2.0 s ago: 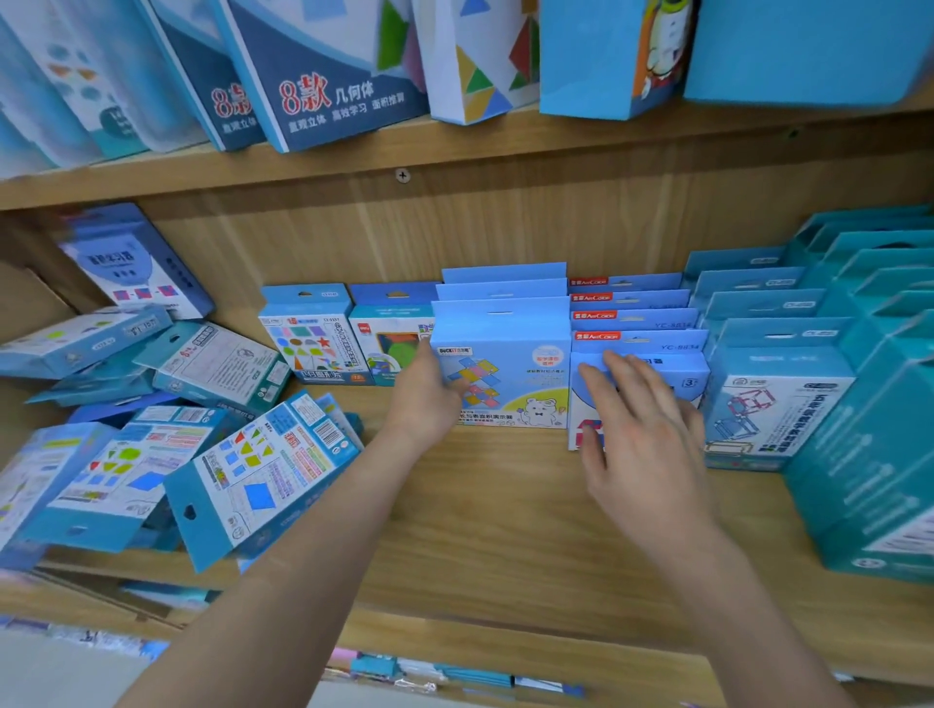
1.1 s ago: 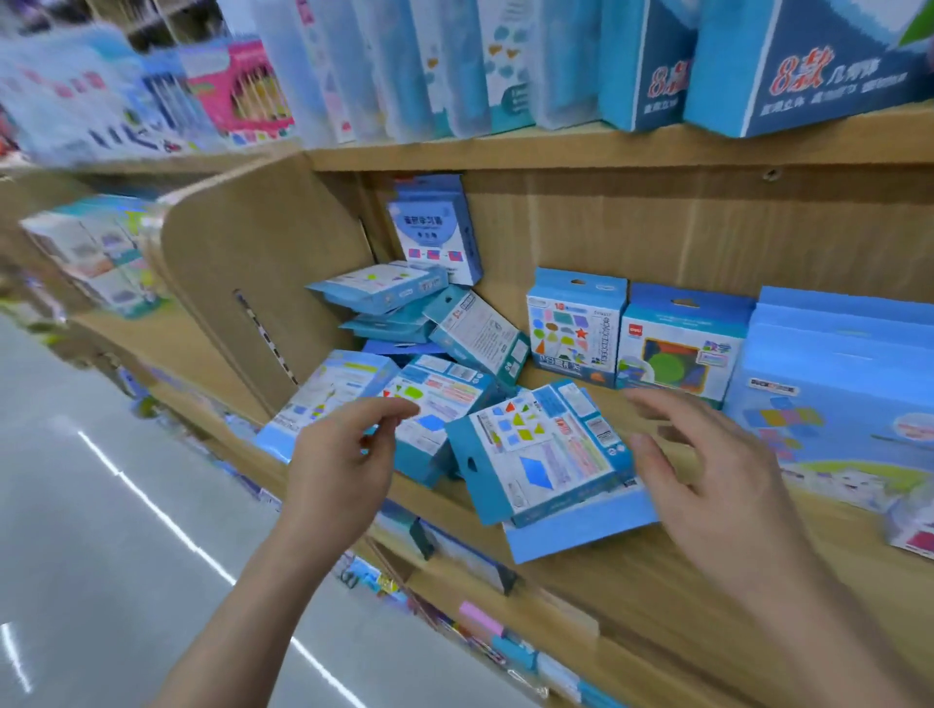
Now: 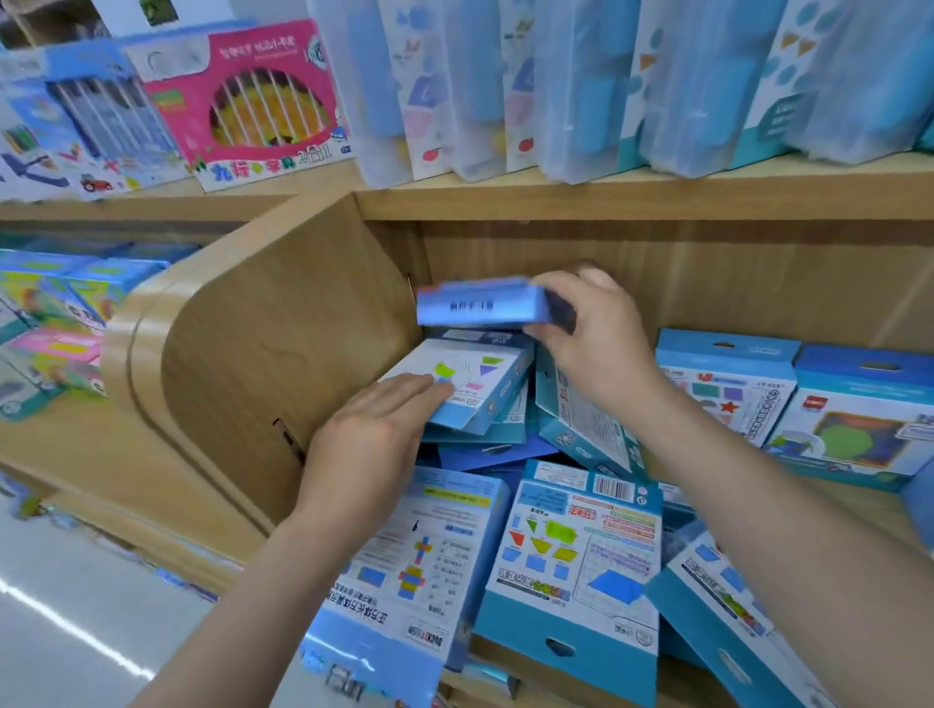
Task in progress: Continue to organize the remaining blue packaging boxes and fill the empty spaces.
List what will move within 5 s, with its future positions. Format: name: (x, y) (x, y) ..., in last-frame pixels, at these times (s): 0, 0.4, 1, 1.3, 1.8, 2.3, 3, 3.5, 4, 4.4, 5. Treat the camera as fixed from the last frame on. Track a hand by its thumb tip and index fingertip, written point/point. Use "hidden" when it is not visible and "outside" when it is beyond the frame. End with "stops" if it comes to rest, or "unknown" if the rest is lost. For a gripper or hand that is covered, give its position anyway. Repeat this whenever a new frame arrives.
blue and white area-learning box with red logo: (489, 304) (606, 351) (671, 502) (750, 467) outside outside outside outside outside stops
teal box with yellow triangles and blue parallelograms: (737, 620) (737, 620) (737, 620) (737, 620) (737, 620) (737, 620) (737, 620) (737, 620) (737, 620) (737, 620) (774, 595)
left hand: (412, 414)/(441, 386) (496, 415)/(476, 349) (642, 519)/(637, 456) (722, 484)/(715, 433) outside outside outside outside outside outside outside/(807, 676)
right hand: (533, 325)/(525, 289) (651, 375)/(656, 336) (750, 512)/(780, 428) (861, 549)/(925, 440) outside outside outside outside outside outside outside/(889, 634)

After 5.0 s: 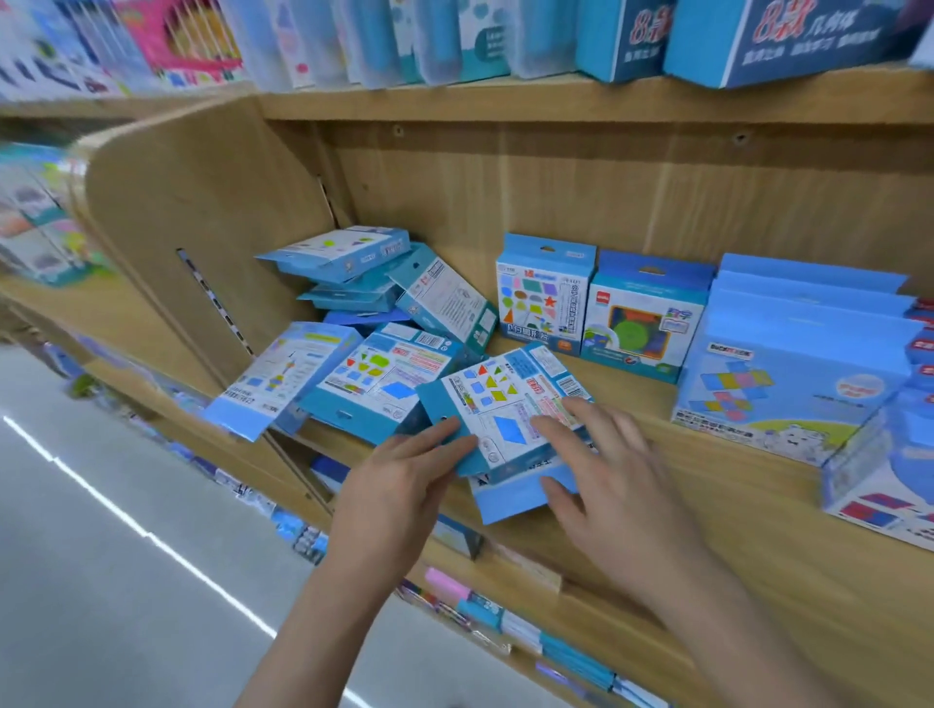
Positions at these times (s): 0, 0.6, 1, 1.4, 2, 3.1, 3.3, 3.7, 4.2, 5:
teal box with yellow triangles and blue parallelograms: (504, 409) (629, 398) (666, 442) (703, 483) (826, 519) outside (845, 485) (685, 317) (563, 311) (626, 276)
light blue cube-net box with cartoon cats: (518, 493) (518, 493) (518, 493) (518, 493) (525, 413) (670, 510) (677, 544) stops
dark teal box with white stencil-ruler diagram: (444, 296) (444, 296) (444, 296) (444, 296) (444, 296) (444, 296) (444, 296) (452, 309) (472, 316) (567, 426)
left hand: (451, 468)/(475, 433) (561, 419)/(541, 390) (594, 469)/(589, 438) (605, 493)/(626, 457) (500, 512)/(564, 447) (725, 665)/(749, 598) (571, 456)/(600, 426) (400, 286)/(456, 281) (422, 285)/(452, 275) (540, 344)/(553, 345)
right hand: (545, 484)/(540, 418) (699, 385)/(672, 373) (751, 423)/(722, 398) (810, 501)/(818, 380) (879, 542)/outside outside outside (752, 312)/(785, 273) (603, 304)/(618, 269) (658, 265)/(687, 212)

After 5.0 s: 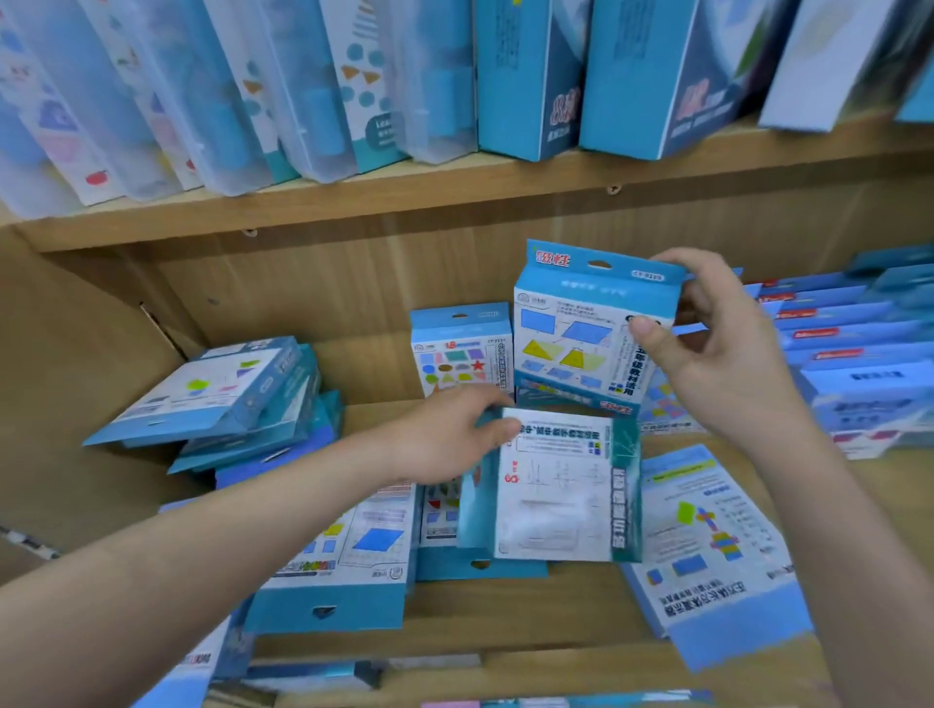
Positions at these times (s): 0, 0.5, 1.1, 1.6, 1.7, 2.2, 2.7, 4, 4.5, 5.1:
teal box with yellow triangles and blue parallelograms: (591, 333) (440, 308) (343, 313) (355, 371) (357, 368) (377, 373) (376, 373) (363, 367) stops
dark teal box with white stencil-ruler diagram: (555, 486) (536, 497) stops
blue box with multicolored geometric shapes: (201, 390) (201, 390) (201, 390) (201, 390) (201, 390) (201, 390) (201, 390) (244, 366) (312, 397) (391, 356)
left hand: (520, 421)/(522, 414) (413, 397)/(433, 394) (260, 408)/(277, 386) (277, 399)/(291, 372) (294, 385)/(311, 362) (356, 351)/(367, 329) (345, 355)/(376, 331) (64, 346)/(91, 332) (163, 337)/(194, 335) (327, 348)/(319, 308)
right hand: (629, 318)/(645, 267) (483, 312)/(489, 255) (374, 304)/(380, 261) (404, 347)/(349, 307) (409, 348)/(357, 308) (500, 353)/(470, 325) (506, 364)/(472, 336) (210, 421)/(192, 304) (295, 392)/(308, 353) (483, 471)/(500, 389)

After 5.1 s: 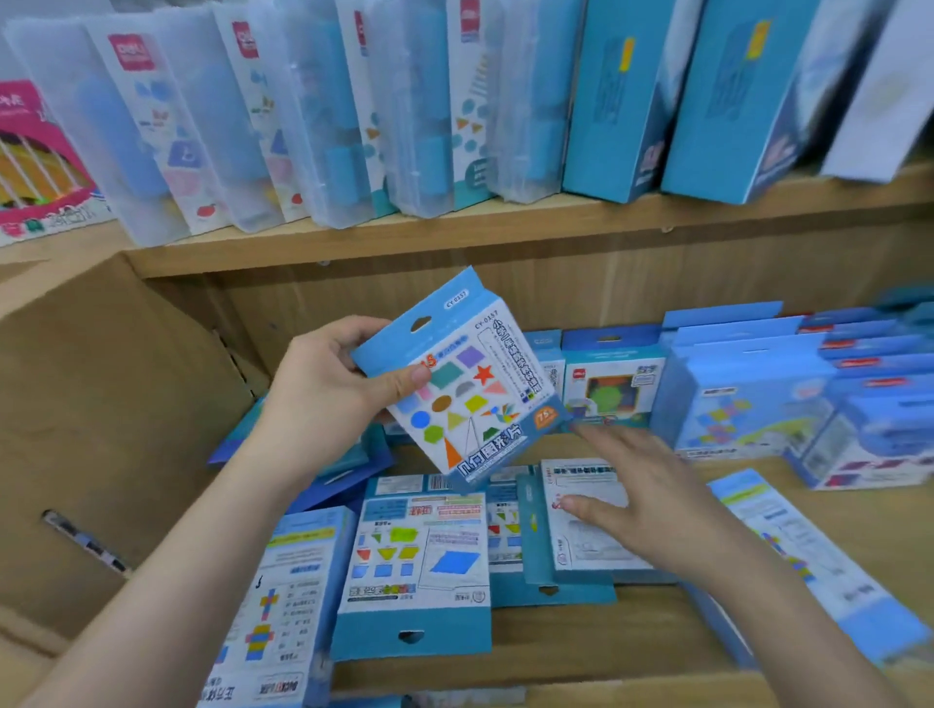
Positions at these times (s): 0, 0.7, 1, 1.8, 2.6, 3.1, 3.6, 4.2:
blue box with multicolored geometric shapes: (464, 380) (777, 436) (879, 470) (573, 370) (520, 399) stops
teal Deli box with window and purple tab: (245, 435) (245, 435) (245, 435) (245, 435) (245, 435) (245, 435) (245, 435) (314, 406)
left hand: (433, 369)/(414, 332) (777, 442)/(768, 383) (847, 486)/(826, 393) (499, 423)/(488, 377) (484, 392)/(468, 365) (488, 387)/(470, 336) (393, 390)/(412, 364) (269, 439)/(290, 410)
right hand: (559, 493)/(568, 413) (901, 480)/outside outside (604, 360)/(622, 319) (566, 386)/(566, 357) (568, 382)/(558, 362) (562, 387)/(567, 363) (435, 448)/(412, 415)

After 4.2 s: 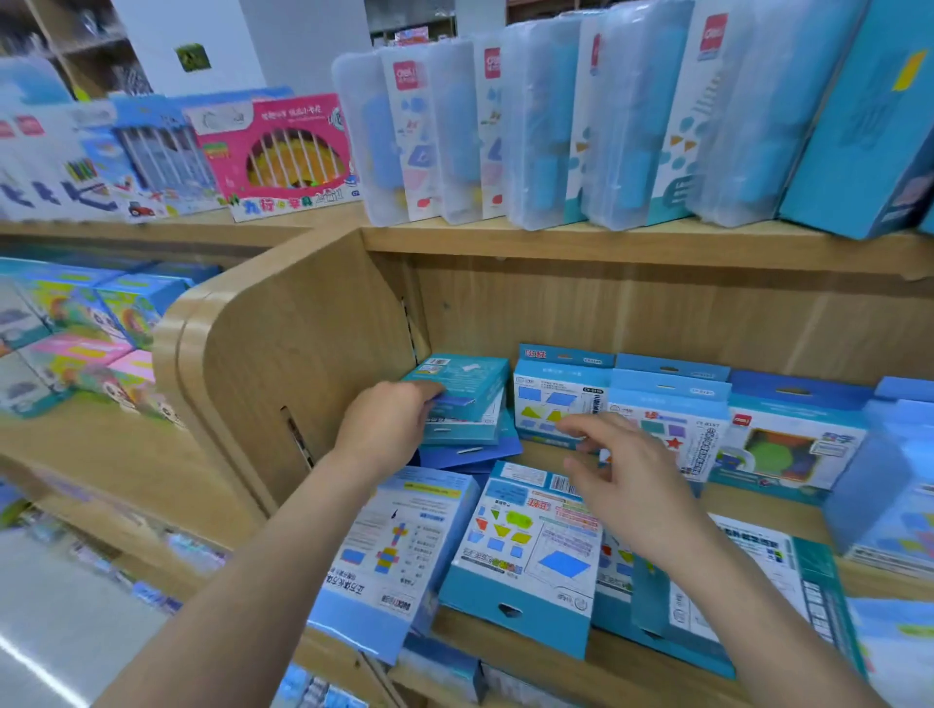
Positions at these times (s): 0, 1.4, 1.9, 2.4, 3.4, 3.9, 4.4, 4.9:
teal Deli box with window and purple tab: (460, 382) (755, 588) (890, 475) (793, 457) (775, 455) (792, 456) stops
dark teal box with white stencil-ruler diagram: (464, 425) (464, 425) (464, 425) (464, 425) (464, 425) (464, 425) (464, 425) (461, 396)
left hand: (422, 400)/(442, 381) (745, 607)/(709, 550) (841, 482)/(823, 447) (629, 409)/(665, 348) (647, 400)/(682, 363) (648, 379)/(669, 350) (440, 412)/(460, 394) (420, 398)/(439, 384)
right hand: (565, 451)/(550, 413) (823, 584)/(855, 458) (909, 488)/(927, 418) (803, 457)/(801, 397) (808, 471)/(793, 414) (774, 454)/(781, 406) (615, 499)/(598, 466) (515, 570)/(517, 494)

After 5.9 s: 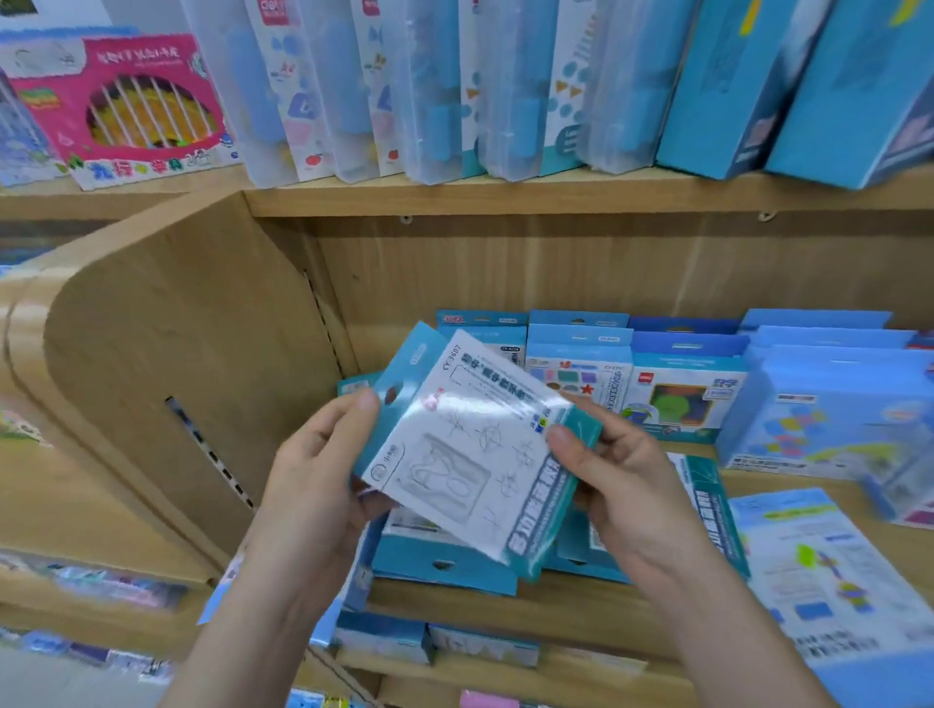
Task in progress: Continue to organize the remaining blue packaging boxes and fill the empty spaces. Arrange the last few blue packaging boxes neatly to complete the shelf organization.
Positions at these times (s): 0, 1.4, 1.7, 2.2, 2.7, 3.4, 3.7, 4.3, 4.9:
light blue cube-net box with cartoon cats: (825, 591) (825, 591) (825, 591) (859, 583) (834, 514) (916, 598) (905, 528) (803, 435) (822, 437)
dark teal box with white stencil-ruler diagram: (693, 511) outside outside outside outside stops
dark teal box with white stencil-ruler diagram: (474, 445) outside outside outside stops
left hand: (392, 397)/(409, 399) outside outside outside (836, 478)/(857, 525) outside/(901, 544) (924, 553)/(867, 484) (788, 415)/(754, 380) (817, 428)/(765, 362)
right hand: (542, 433)/(537, 404) outside outside outside outside outside outside outside outside

